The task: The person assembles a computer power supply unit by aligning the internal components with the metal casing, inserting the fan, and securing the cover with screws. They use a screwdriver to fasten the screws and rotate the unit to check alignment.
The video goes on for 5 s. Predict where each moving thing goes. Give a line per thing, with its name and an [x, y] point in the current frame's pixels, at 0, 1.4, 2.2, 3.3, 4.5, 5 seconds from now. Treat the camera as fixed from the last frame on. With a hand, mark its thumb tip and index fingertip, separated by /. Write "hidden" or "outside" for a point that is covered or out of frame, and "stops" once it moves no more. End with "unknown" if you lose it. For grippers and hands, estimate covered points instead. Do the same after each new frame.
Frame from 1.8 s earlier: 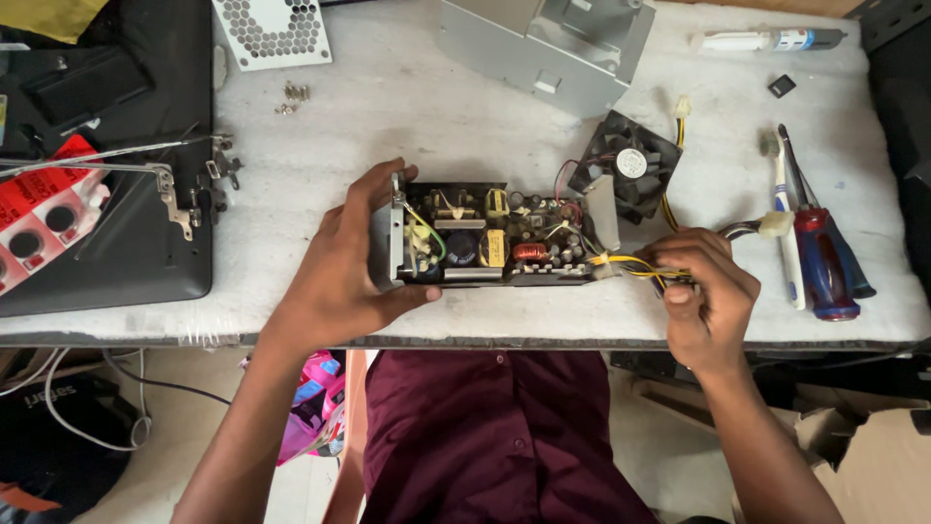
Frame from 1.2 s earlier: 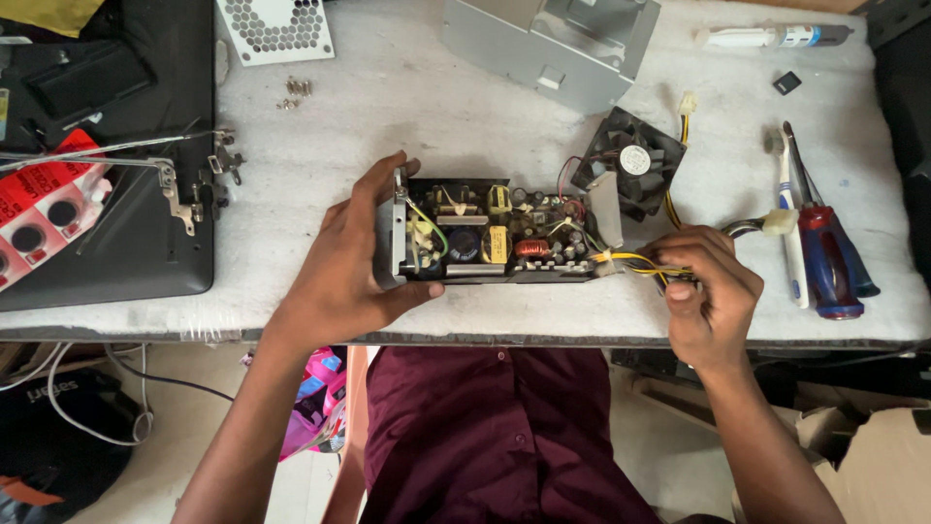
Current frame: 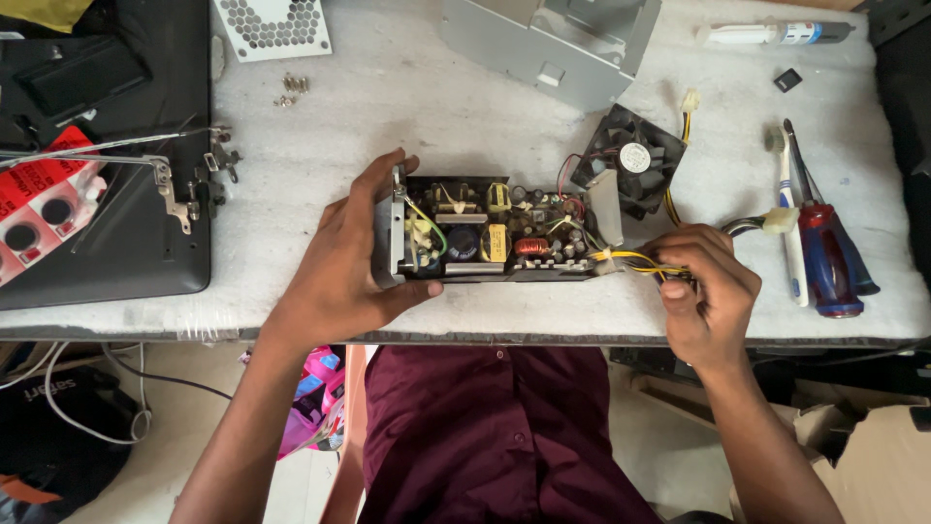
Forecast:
grey metal power supply cover: [551, 42] [556, 30] [641, 61] [482, 30] [520, 60] [537, 59]
black cooling fan: [631, 160] [631, 160] [631, 160] [642, 122] [546, 127] [552, 125]
left hand: [439, 293]/[396, 153] [395, 219]/[384, 131] [570, 99]/outside outside [541, 53]/outside [550, 72]/outside
right hand: [663, 285]/[663, 257] [589, 61]/[605, 56] [728, 11]/[681, 63] [631, 188]/[649, 55] [550, 174]/[560, 91] [535, 182]/[557, 90]

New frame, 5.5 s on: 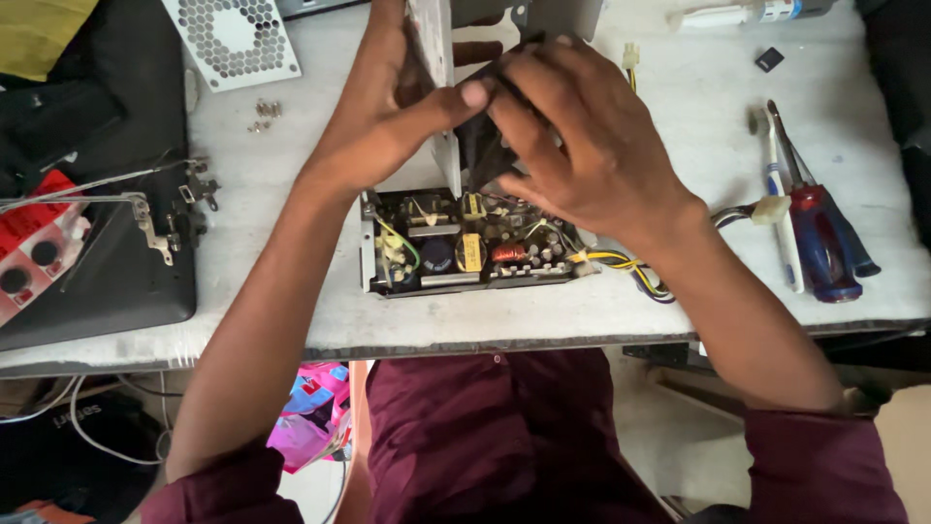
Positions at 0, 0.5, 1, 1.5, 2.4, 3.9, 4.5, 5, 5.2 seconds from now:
grey metal power supply cover: [487, 61] [488, 53] [465, 60] [497, 64] [502, 84] [549, 94] [585, 77] [613, 119] [573, 146]
black cooling fan: [492, 128] [507, 109] [492, 99] [489, 90] [499, 92] [556, 107] [588, 76] [633, 114] [651, 130]
left hand: [480, 94]/outside [451, 124]/outside [438, 133]/outside [472, 151]/outside [448, 82]/[439, 2] [502, 68]/[502, 48] [548, 41]/[511, 21] [597, 89]/outside [585, 97]/outside
right hand: [510, 177]/[499, 98] [510, 137]/[482, 110] [522, 124]/[495, 103] [525, 115]/[498, 75] [523, 123]/[521, 45] [658, 153]/[563, 81] [669, 114]/[599, 49] [656, 229]/[648, 87] [634, 255]/[636, 82]

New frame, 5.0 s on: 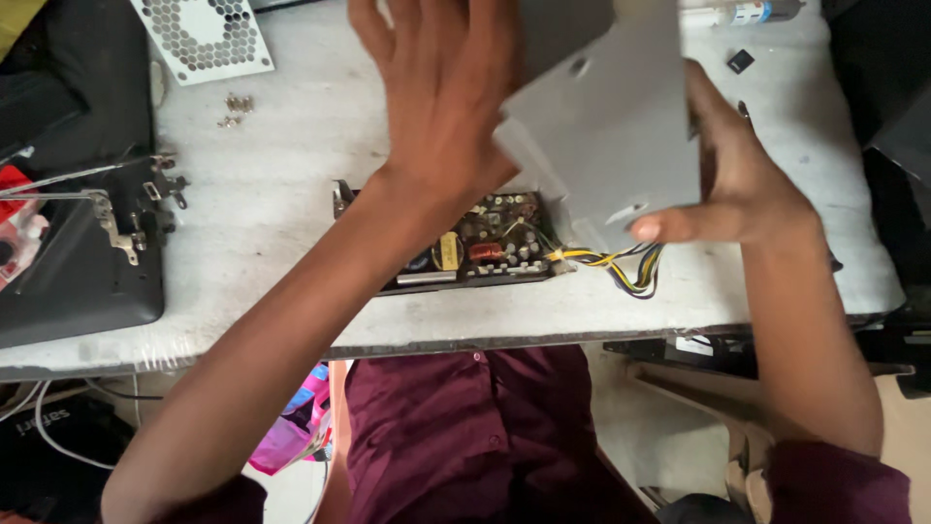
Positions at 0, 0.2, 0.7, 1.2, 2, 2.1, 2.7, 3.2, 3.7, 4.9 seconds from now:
open power supply base with circuit board and cables: [468, 243] [468, 243] [468, 243] [468, 243] [345, 229] [350, 222] [350, 232] [344, 231] [351, 236] [471, 245]
grey metal power supply cover: [596, 116] [556, 145] [520, 164] [491, 177] [459, 206] [462, 202] [468, 199] [441, 211] [442, 211] [461, 234]
black cooling fan: [617, 113] [636, 130] [600, 157] [564, 176] [541, 195] [541, 195] [540, 194] [524, 198] [522, 200] [526, 227]
left hand: [580, 85]/outside [567, 94]/outside [442, 88]/outside [416, 105]/[340, 24] [368, 252]/[346, 138] [369, 256]/[346, 146] [311, 285]/[336, 146] [359, 281]/[345, 159] [358, 281]/[347, 190] [381, 321]/[352, 231]
right hand: [641, 230]/[633, 82] [618, 257]/[620, 78] [586, 272]/[584, 91] [561, 274]/[557, 105] [560, 277]/[532, 131] [556, 270]/[526, 130] [554, 271]/[525, 127] [539, 275]/[511, 135] [546, 279]/[494, 140] [558, 288]/[567, 144]

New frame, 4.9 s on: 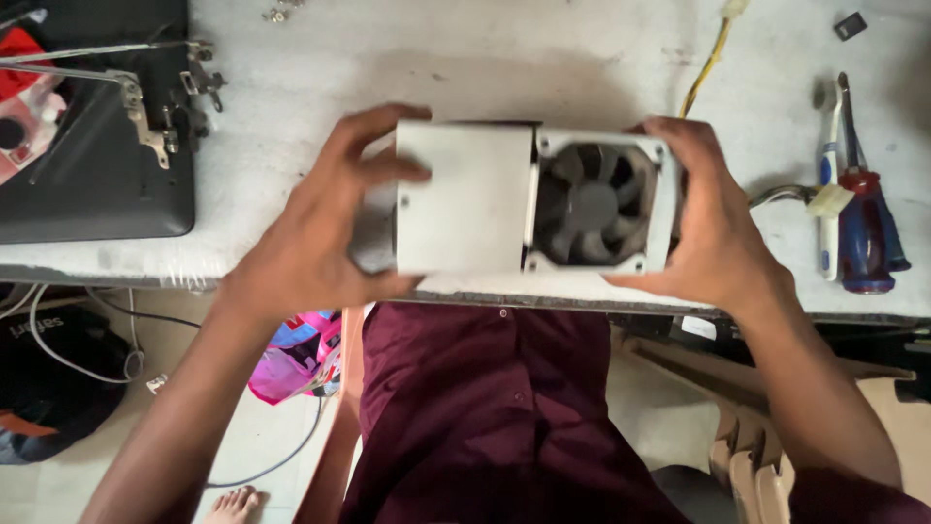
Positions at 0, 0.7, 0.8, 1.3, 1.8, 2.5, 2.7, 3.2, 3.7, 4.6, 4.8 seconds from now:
open power supply base with circuit board and cables: [527, 211] [529, 227] [530, 225] [526, 227] [529, 230] [528, 239] [526, 245] [519, 242] [520, 242] [460, 187] [423, 192]
grey metal power supply cover: [521, 198] [539, 275] [540, 274] [539, 278] [546, 281] [545, 301] [550, 317] [556, 324] [553, 317] [535, 253] [536, 174]
left hand: [420, 275]/[415, 172] [424, 315]/[426, 318] [418, 302]/[422, 295] [422, 312]/[427, 326] [432, 316]/[439, 326] [408, 319]/[418, 212] [407, 322]/[415, 216] [407, 315]/[417, 211] [408, 319]/[421, 211] [385, 210]/[412, 155] [385, 130]/[396, 101]
right hand: [599, 272]/[653, 120] [644, 296]/[653, 290] [640, 296]/[652, 286] [596, 318]/[652, 282] [506, 335]/[495, 324] [511, 345]/[508, 333] [525, 354]/[523, 356] [536, 366]/[537, 362] [517, 369]/[520, 354] [501, 342]/[542, 230] [510, 273]/[514, 78]

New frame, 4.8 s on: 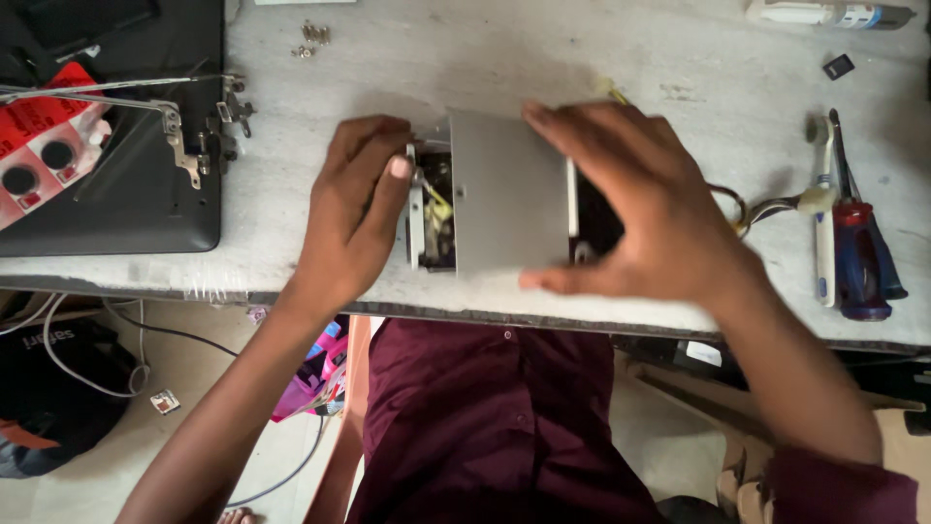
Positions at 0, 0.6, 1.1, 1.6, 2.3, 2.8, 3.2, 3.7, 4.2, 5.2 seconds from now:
open power supply base with circuit board and cables: [436, 211] [434, 190] [433, 198] [443, 203] [443, 201] [447, 202] [457, 201] [443, 203] stops
grey metal power supply cover: [545, 196] [537, 177] [535, 183] [536, 178] [523, 179] [526, 179] [532, 178] [519, 181] stops
black cooling fan: [594, 215] [610, 181] [607, 185] [593, 213] [589, 197] [592, 201] [600, 202] [586, 205] [584, 210] [584, 215]
left hand: [404, 154]/[413, 126] [450, 266]/[414, 100] [457, 277]/[422, 108] [446, 278]/[405, 111] [441, 297]/[409, 115] [456, 270]/[409, 108] [452, 269]/[410, 110] [460, 268]/[407, 110] [455, 268]/[392, 99] [450, 265]/[412, 130]
right hand: [518, 290]/[527, 109] [618, 279]/[664, 103] [623, 267]/[631, 129] [543, 282]/[507, 117] [529, 269]/[484, 115] [532, 268]/[490, 118] [540, 271]/[501, 118] [529, 271]/[476, 127] stops

